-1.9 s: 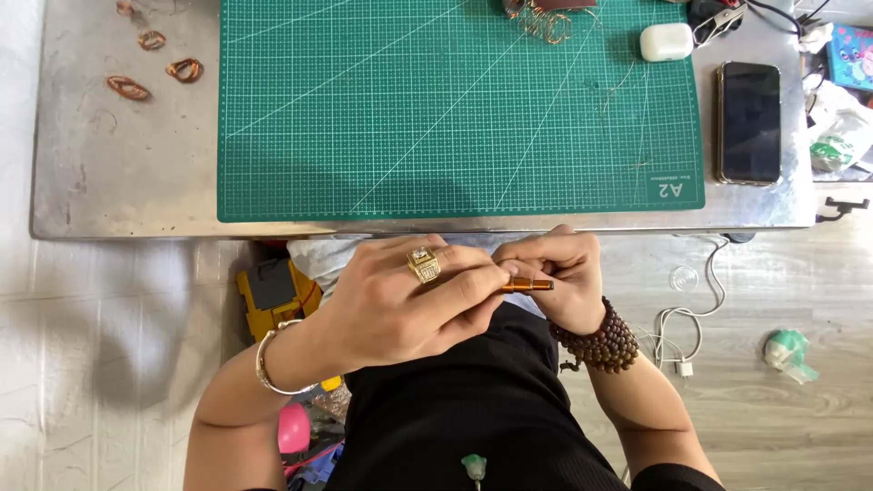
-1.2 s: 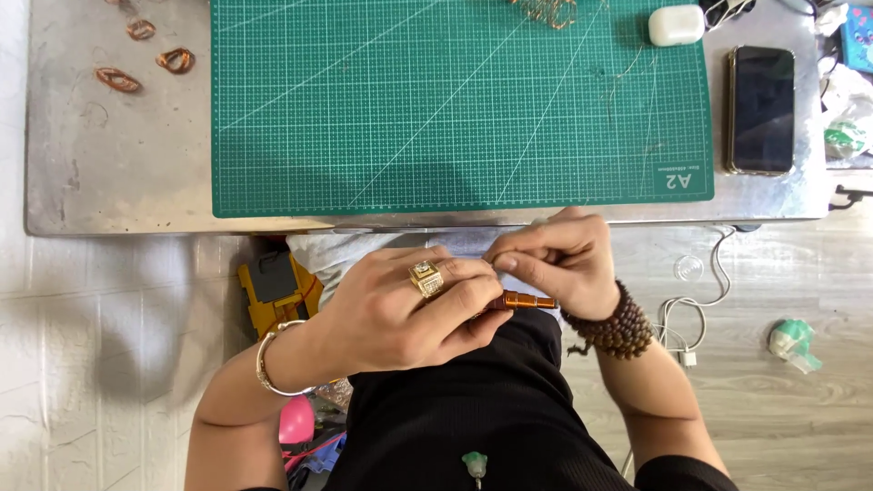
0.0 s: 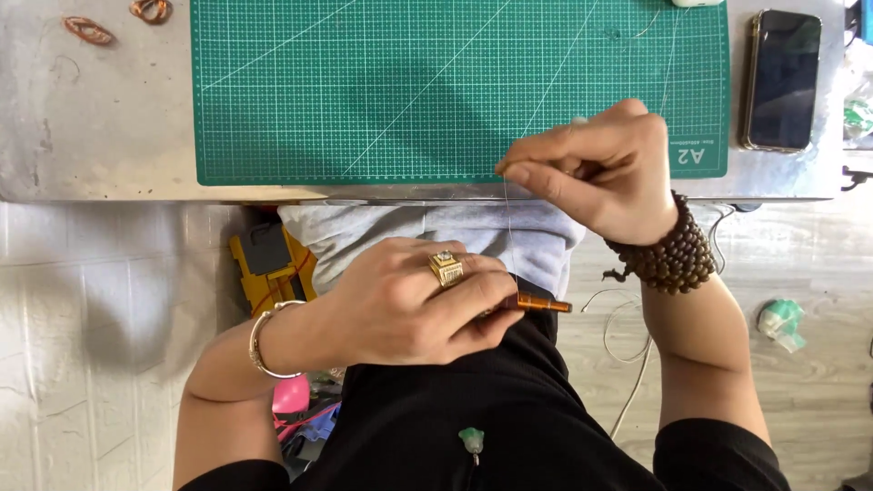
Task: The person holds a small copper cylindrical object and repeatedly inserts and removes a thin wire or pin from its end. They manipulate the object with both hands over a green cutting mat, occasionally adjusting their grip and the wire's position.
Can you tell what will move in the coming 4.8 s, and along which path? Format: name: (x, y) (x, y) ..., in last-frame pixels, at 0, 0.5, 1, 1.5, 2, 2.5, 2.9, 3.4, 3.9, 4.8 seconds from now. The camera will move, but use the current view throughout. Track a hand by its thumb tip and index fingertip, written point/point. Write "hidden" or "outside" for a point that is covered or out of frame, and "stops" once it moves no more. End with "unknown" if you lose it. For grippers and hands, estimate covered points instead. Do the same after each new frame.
small motor armature with copper-colored shaft: (520, 301) (516, 285) (500, 255) (474, 217) (473, 203) (500, 229) (510, 240) (516, 258) (506, 239) (482, 214)
thin copper wire strand: (507, 218) (490, 226) hidden hidden hidden hidden hidden (497, 243) hidden hidden
left hand: (517, 303)/(499, 287) (511, 288)/(495, 269) (508, 258)/(492, 240) (499, 230)/(496, 197) (492, 232)/(478, 192) (499, 221)/(472, 224) (496, 221)/(485, 234) (495, 248)/(487, 257) (516, 265)/(498, 221) (506, 237)/(485, 192)
right hand: (508, 169)/(503, 168) (494, 197)/(486, 196) (503, 257)/(487, 222) (497, 222)/(494, 227) (517, 219)/(506, 220) (510, 214)/(511, 204) (506, 231)/(499, 229) (502, 232)/(504, 242) (508, 235)/(502, 228) (526, 225)/(510, 217)

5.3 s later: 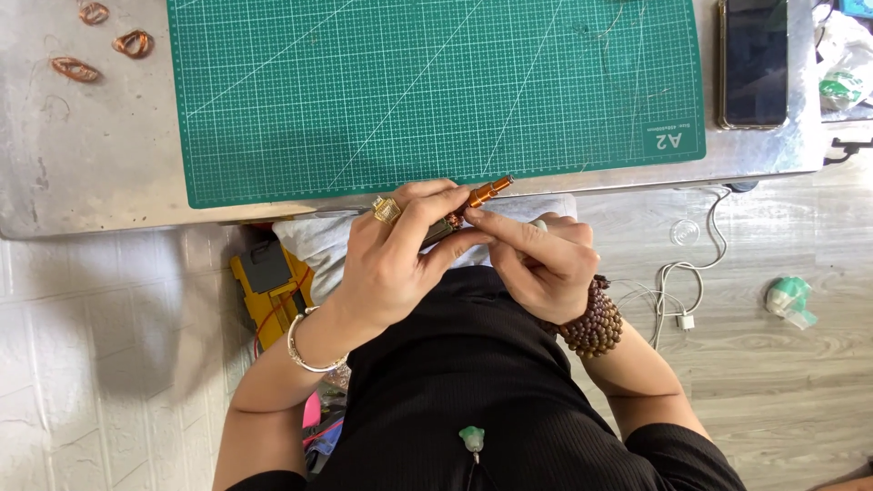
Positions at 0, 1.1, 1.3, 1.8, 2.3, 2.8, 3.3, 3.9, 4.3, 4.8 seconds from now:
small motor armature with copper-colored shaft: (461, 211) (441, 193) (444, 193) (456, 201) (460, 205) (461, 205) (463, 204) (460, 208) (457, 209) (446, 201)
left hand: (481, 230)/(460, 191) (435, 197)/(454, 187) (438, 197)/(454, 186) (445, 207)/(467, 195) (449, 211)/(473, 196) (453, 210)/(481, 199) (456, 214)/(481, 205) (453, 210)/(477, 198) (452, 212)/(475, 203) (445, 213)/(440, 186)
right hand: (498, 223)/(480, 212) (478, 272)/(463, 254) (493, 218)/(485, 179) (464, 213)/(499, 227) (472, 209)/(499, 236) (470, 208)/(490, 237) (463, 204)/(491, 237) (459, 218)/(486, 244) (459, 219)/(492, 243) (474, 211)/(486, 244)

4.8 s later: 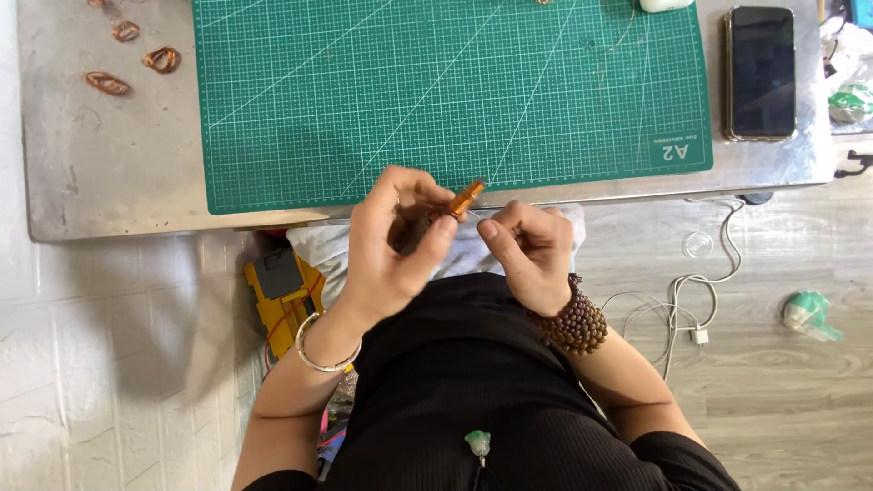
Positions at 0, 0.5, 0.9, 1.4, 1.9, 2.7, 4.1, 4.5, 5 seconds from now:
small motor armature with copper-colored shaft: (453, 209) (487, 258) (498, 262) (500, 264) (477, 259) (458, 237) (461, 267) (462, 277) (475, 310)
thin copper wire strand: hidden hidden hidden hidden hidden (520, 238) hidden (496, 238) (474, 230)
left hand: (452, 220)/(448, 195) (493, 259)/(490, 245) (493, 264)/(485, 266) (493, 262)/(493, 266) (490, 262)/(488, 248) (475, 244)/(474, 223) (486, 290)/(474, 249) (484, 290)/(474, 250) (490, 317)/(479, 284)
right hand: (481, 219)/(493, 251) (487, 234)/(492, 248) (498, 242)/(501, 252) (498, 247)/(504, 257) (500, 252)/(506, 262) (514, 299)/(545, 299) (490, 225)/(505, 249) (490, 215)/(504, 238) (465, 183)/(493, 199)

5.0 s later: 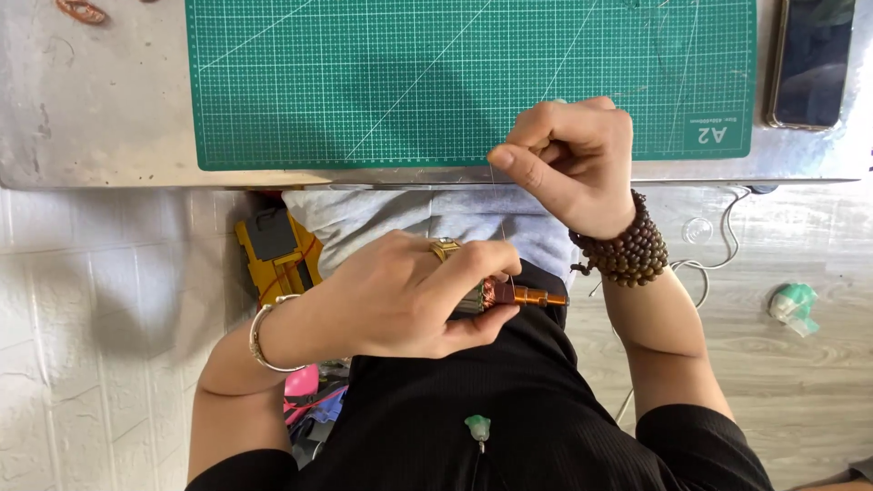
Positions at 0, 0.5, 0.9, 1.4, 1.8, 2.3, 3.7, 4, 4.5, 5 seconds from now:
small motor armature with copper-colored shaft: (494, 293) (498, 270) (473, 204) (457, 111) (466, 131) (516, 179) (517, 249) (533, 233) (489, 130) (524, 189)
thin copper wire strand: (496, 205) (491, 219) (495, 203) (501, 179) (497, 200) hidden (517, 202) (513, 194) (506, 183) (513, 189)
left hand: (507, 301)/(502, 266) (497, 269)/(481, 256) (488, 216)/(480, 187) (473, 129)/(461, 92) (488, 158)/(465, 100) (507, 184)/(493, 162) (528, 261)/(527, 230) (531, 235)/(512, 218) (494, 169)/(477, 124) (509, 188)/(486, 194)
right hand: (492, 151)/(520, 172) (485, 192)/(502, 217) (497, 190)/(502, 210) (514, 208)/(525, 235) (494, 236)/(518, 255) (537, 198)/(567, 208) (517, 158)/(556, 187) (511, 185)/(522, 208) (503, 214)/(532, 238) (528, 162)/(565, 186)

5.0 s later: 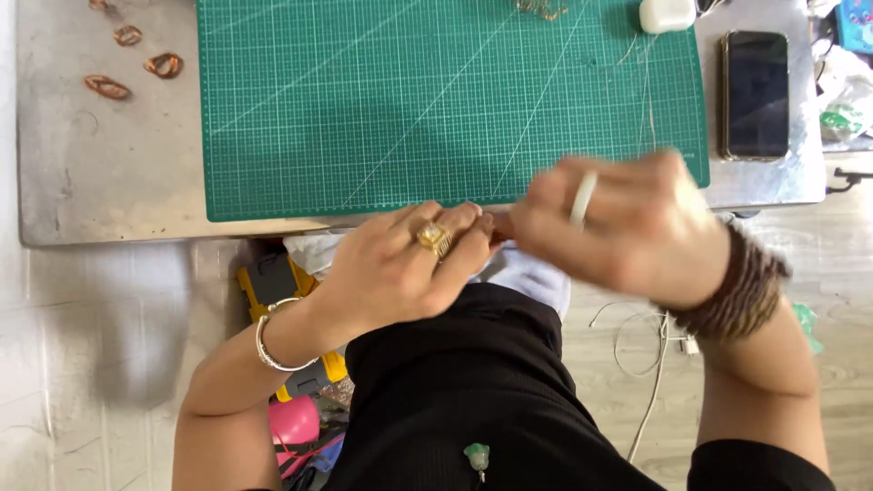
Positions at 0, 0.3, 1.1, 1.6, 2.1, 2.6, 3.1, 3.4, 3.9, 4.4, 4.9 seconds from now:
small motor armature with copper-colored shaft: (498, 229) (510, 267) (509, 286) (510, 283) (505, 279) (512, 285) (472, 247) (478, 236) (472, 221) stops
thin copper wire strand: (489, 229) (493, 234) (492, 248) hidden hidden hidden hidden hidden hidden hidden hidden
left hand: (484, 229)/(465, 235) (495, 259)/(486, 255) (487, 279)/(483, 285) (481, 266)/(484, 281) (501, 277)/(479, 274) (508, 278)/(499, 273) (502, 279)/(487, 227) (474, 241)/(491, 231) (468, 228)/(490, 223) (473, 227)/(490, 221) (472, 234)/(490, 241)
right hand: (500, 206)/(533, 225) (498, 216)/(529, 210) (496, 251)/(515, 278) (499, 259)/(516, 284) (505, 257)/(520, 284) (514, 264)/(519, 292) (511, 258)/(523, 289) (498, 255)/(519, 290) (497, 244)/(518, 282) stops

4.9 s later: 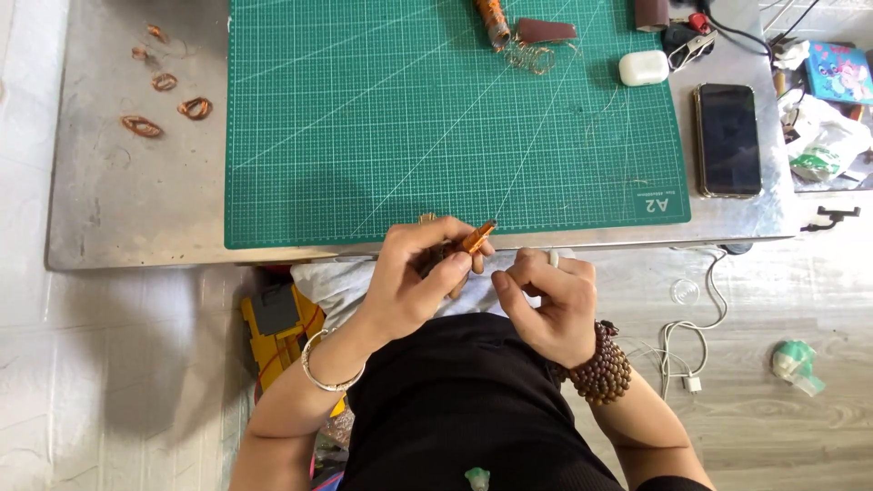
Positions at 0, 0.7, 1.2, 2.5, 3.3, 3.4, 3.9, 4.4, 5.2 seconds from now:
small motor armature with copper-colored shaft: (468, 245) (469, 241) (497, 266) (512, 274) (519, 309) (521, 312) (525, 312) (520, 303) (489, 279)
left hand: (473, 260)/(489, 267) (483, 255)/(484, 220) (495, 272)/(487, 248) (512, 279)/(495, 260) (508, 314)/(506, 300) (510, 317)/(508, 305) (514, 309)/(507, 305) (514, 304)/(509, 297) (482, 283)/(490, 273)
right hand: (496, 273)/(511, 304) (499, 271)/(510, 293) (506, 249)/(519, 264) (524, 292)/(527, 287) (524, 300)/(523, 305) (521, 300)/(521, 307) (530, 296)/(525, 308) (519, 289)/(519, 304) (503, 280)/(514, 301)

